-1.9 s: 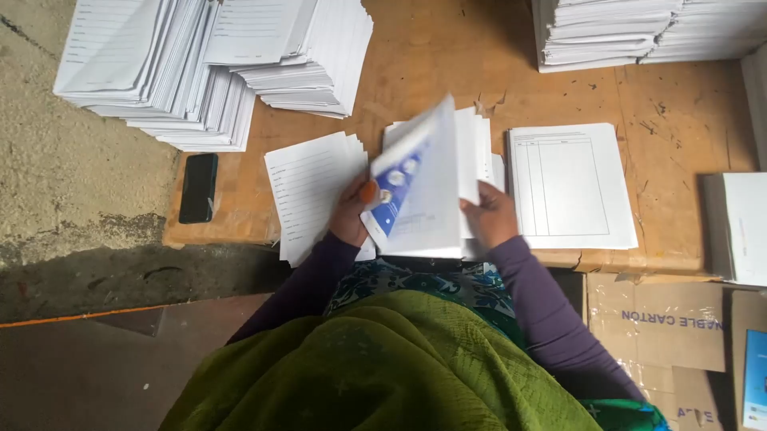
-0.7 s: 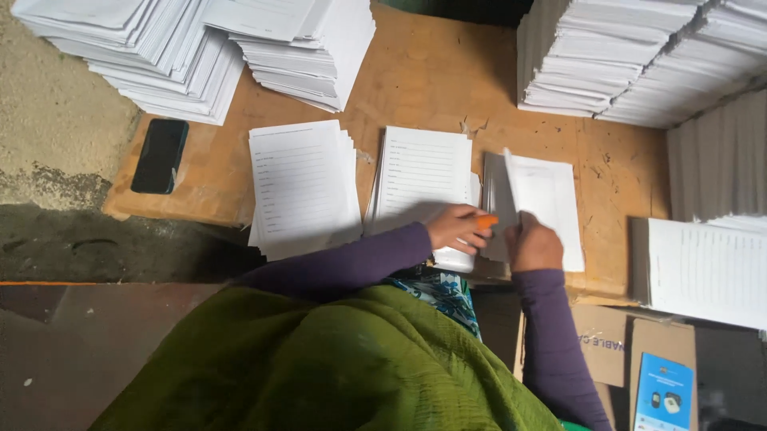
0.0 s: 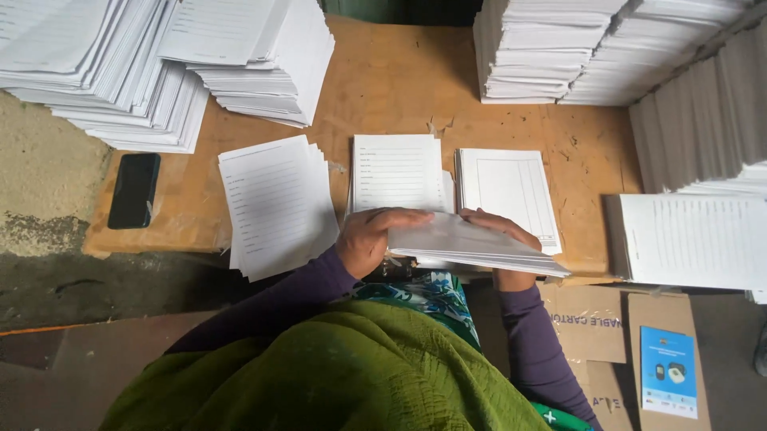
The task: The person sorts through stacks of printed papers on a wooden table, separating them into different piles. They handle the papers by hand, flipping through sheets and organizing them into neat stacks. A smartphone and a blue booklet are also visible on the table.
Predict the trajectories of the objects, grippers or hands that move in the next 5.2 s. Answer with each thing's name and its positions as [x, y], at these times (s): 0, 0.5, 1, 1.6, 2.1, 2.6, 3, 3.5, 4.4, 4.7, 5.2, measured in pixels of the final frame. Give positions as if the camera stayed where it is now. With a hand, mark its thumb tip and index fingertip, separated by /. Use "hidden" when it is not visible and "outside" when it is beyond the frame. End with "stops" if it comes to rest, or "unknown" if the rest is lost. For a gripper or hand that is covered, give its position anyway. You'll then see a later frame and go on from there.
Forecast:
folded lined paper set: [394, 183] [394, 183] [394, 183] [394, 186] [395, 182] [393, 181] [393, 180] [355, 179] [285, 197] stops
bundle of table-printed sheets: [473, 243] [508, 235] [556, 177] [536, 217] [507, 281] [509, 266] [508, 264] [505, 188] hidden hidden hidden
left hand: [396, 217]/[426, 215] [424, 229]/[419, 194] [417, 222]/[410, 223] [420, 228]/[406, 218] [402, 211]/[396, 207] [405, 212]/[399, 210] [405, 214]/[398, 211] [320, 191]/[336, 183] [262, 197]/[272, 181] [298, 195]/[300, 181] [396, 222]/[433, 207]
right hand: [466, 239]/[479, 202] [505, 225]/[513, 226] [537, 228]/[545, 234] [529, 240]/[545, 231] [520, 279]/[515, 241] [533, 265]/[511, 239] [545, 262]/[511, 238] [511, 229]/[519, 216] [471, 239]/[487, 214] [480, 227]/[509, 209] [528, 224]/[552, 220]

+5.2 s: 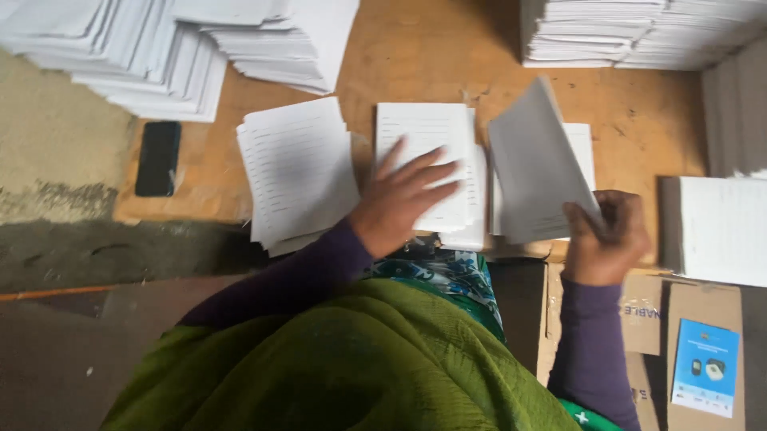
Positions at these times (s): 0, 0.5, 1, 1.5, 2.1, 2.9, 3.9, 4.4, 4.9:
folded lined paper set: [422, 164] [422, 164] [422, 164] [422, 164] [397, 150] [292, 163] stops
bundle of table-printed sheets: [542, 165] [483, 184] [471, 237] [590, 150] [518, 164] hidden hidden hidden hidden
bundle of table-printed sheets: hidden [539, 177] [539, 177] [539, 177] [539, 177] [539, 177] [479, 216] [469, 231] [608, 159]
left hand: [418, 201]/[460, 187] [413, 187]/[425, 176] [416, 215]/[435, 213] [462, 221]/[430, 191] [364, 170]/[364, 144] [270, 173]/[266, 149] [395, 189]/[413, 191] [403, 189]/[419, 192] [464, 214]/[432, 197]
right hand: [568, 207]/[597, 204] [480, 233]/[499, 208] [493, 255]/[485, 208] [579, 214]/[611, 190] [532, 201]/[550, 210] [558, 213]/[596, 202] [476, 218]/[473, 199] [491, 260]/[488, 202] [594, 216]/[626, 196]

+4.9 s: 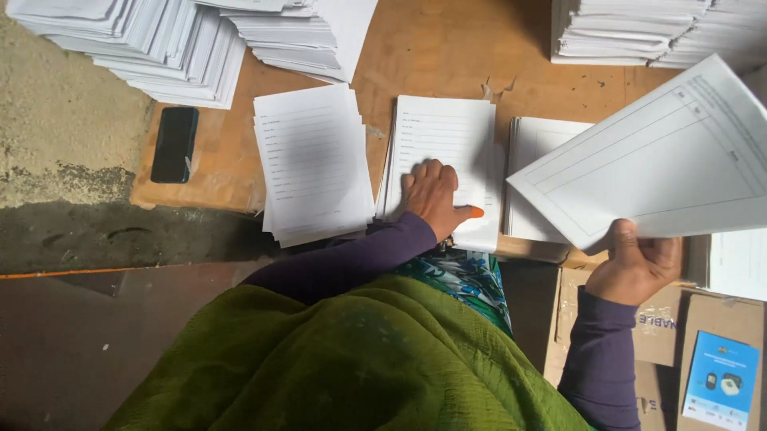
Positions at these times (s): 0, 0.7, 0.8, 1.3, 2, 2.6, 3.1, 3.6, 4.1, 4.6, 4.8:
folded lined paper set: [443, 158] [424, 155] [431, 170] [309, 154] stops
folded lined paper set: hidden hidden hidden [445, 156] [445, 156] [445, 156] [445, 156] [445, 156] [470, 164] [465, 159] [395, 129]
bundle of table-printed sheets: [641, 162] [467, 164] [446, 187] hidden hidden hidden hidden hidden hidden hidden hidden
bundle of table-printed sheets: [542, 177] [542, 177] [542, 177] [542, 177] [521, 193] [487, 232] [624, 165] [665, 161] [589, 171] [467, 159] [502, 175]
left hand: [482, 212]/[449, 193] [381, 158]/[394, 145] [375, 161]/[391, 156] [290, 167]/[294, 147] [426, 174]/[462, 168] [423, 190]/[433, 197] [468, 217]/[443, 187] [469, 205]/[452, 195] [413, 165]/[413, 153] [395, 159]/[404, 153] [346, 132]/[371, 132]
right hand: [621, 221]/[659, 202] [481, 191]/[491, 176] [459, 191]/[461, 171] [572, 214]/[619, 206] [553, 203]/[674, 163] [506, 274]/[496, 204] [575, 210]/[598, 207] [619, 222]/[655, 206] [606, 215]/[638, 197] [482, 193]/[503, 166] [519, 202]/[556, 198]

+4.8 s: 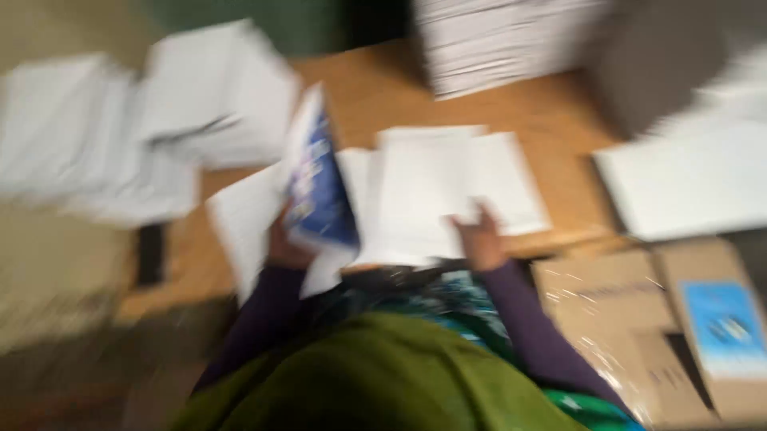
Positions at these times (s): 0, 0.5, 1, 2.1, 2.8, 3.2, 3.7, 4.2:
folded lined paper set: [318, 186] [295, 190] [285, 217] [257, 230] stops
folded lined paper set: hidden hidden [355, 195] [355, 195] [355, 195] [355, 195] [355, 195] [329, 194]
bundle of table-printed sheets: [428, 195] [393, 203] hidden hidden hidden hidden hidden hidden
bundle of table-printed sheets: [509, 186] [509, 186] [509, 186] [415, 190] [424, 243] [460, 215] [527, 143] [408, 194]
left hand: [284, 202]/[306, 195] [273, 211]/[293, 190] [258, 235]/[240, 215] [351, 200]/[350, 194] [361, 228]/[366, 227] [398, 234]/[383, 205] [411, 232]/[391, 227] [306, 215]/[311, 195]
right hand: [445, 212]/[477, 199] [412, 223]/[419, 199] [416, 203]/[431, 178] [430, 232]/[436, 214] [448, 260]/[430, 212] [465, 227]/[475, 206] [515, 206]/[534, 178] [431, 215]/[438, 196]

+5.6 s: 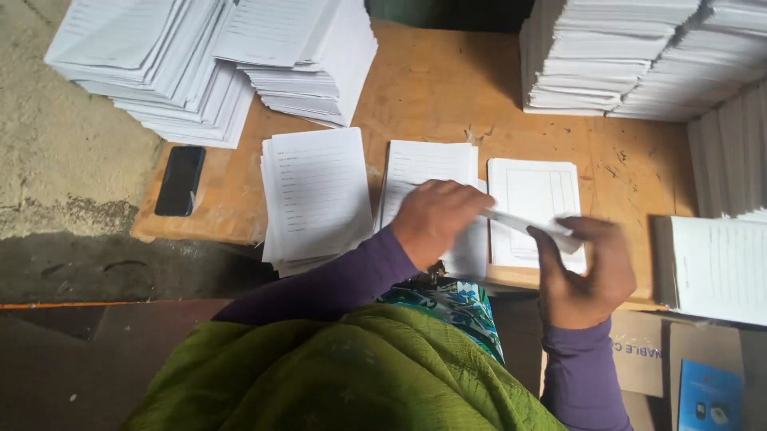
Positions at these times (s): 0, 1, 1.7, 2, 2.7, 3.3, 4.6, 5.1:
folded lined paper set: [429, 192] [429, 192] [428, 193] [411, 180] [360, 184] [321, 199] stops
bundle of table-printed sheets: [521, 224] [486, 263] [603, 180] [525, 198] hidden hidden hidden hidden
bundle of table-printed sheets: [536, 204] [536, 204] [536, 204] [536, 204] [536, 204] [512, 203] [550, 192] [611, 192]
left hand: [457, 210]/[491, 202] [435, 226]/[445, 231] [445, 230]/[436, 227] [389, 196]/[396, 183] [339, 195]/[332, 167] [453, 200]/[482, 168] [451, 236]/[439, 204] [445, 237]/[437, 230]
right hand: [535, 225]/[564, 231] [505, 264]/[488, 230] [574, 238]/[608, 218] [535, 242]/[566, 227] [543, 245]/[583, 236] [540, 211]/[556, 211] [536, 238]/[562, 229] [584, 247]/[617, 232]

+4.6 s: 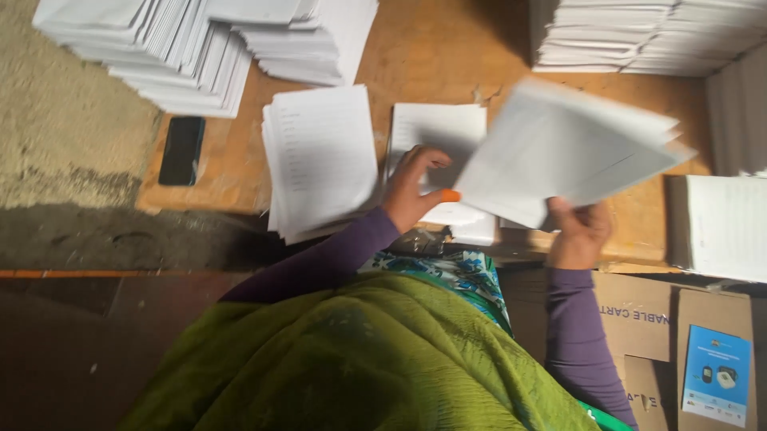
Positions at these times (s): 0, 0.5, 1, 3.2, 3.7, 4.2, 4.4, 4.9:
blue booklet: hidden hidden outside outside outside [711, 203] [528, 62] outside
loose pile of lined paper sets: [321, 163] [321, 163] [321, 163] hidden [300, 149] [324, 159] stops
bundle of table-printed sheets: [563, 150] [629, 146] [598, 158] hidden hidden hidden hidden hidden
left hand: [460, 194]/[447, 161] [453, 200]/[444, 192] [461, 213]/[447, 190] unknown
right hand: [548, 199]/[575, 188] [598, 204]/[633, 187] [595, 208]/[621, 197] [662, 293]/[663, 277] outside [738, 194]/outside [570, 72]/[583, 55] [475, 69]/[481, 58]

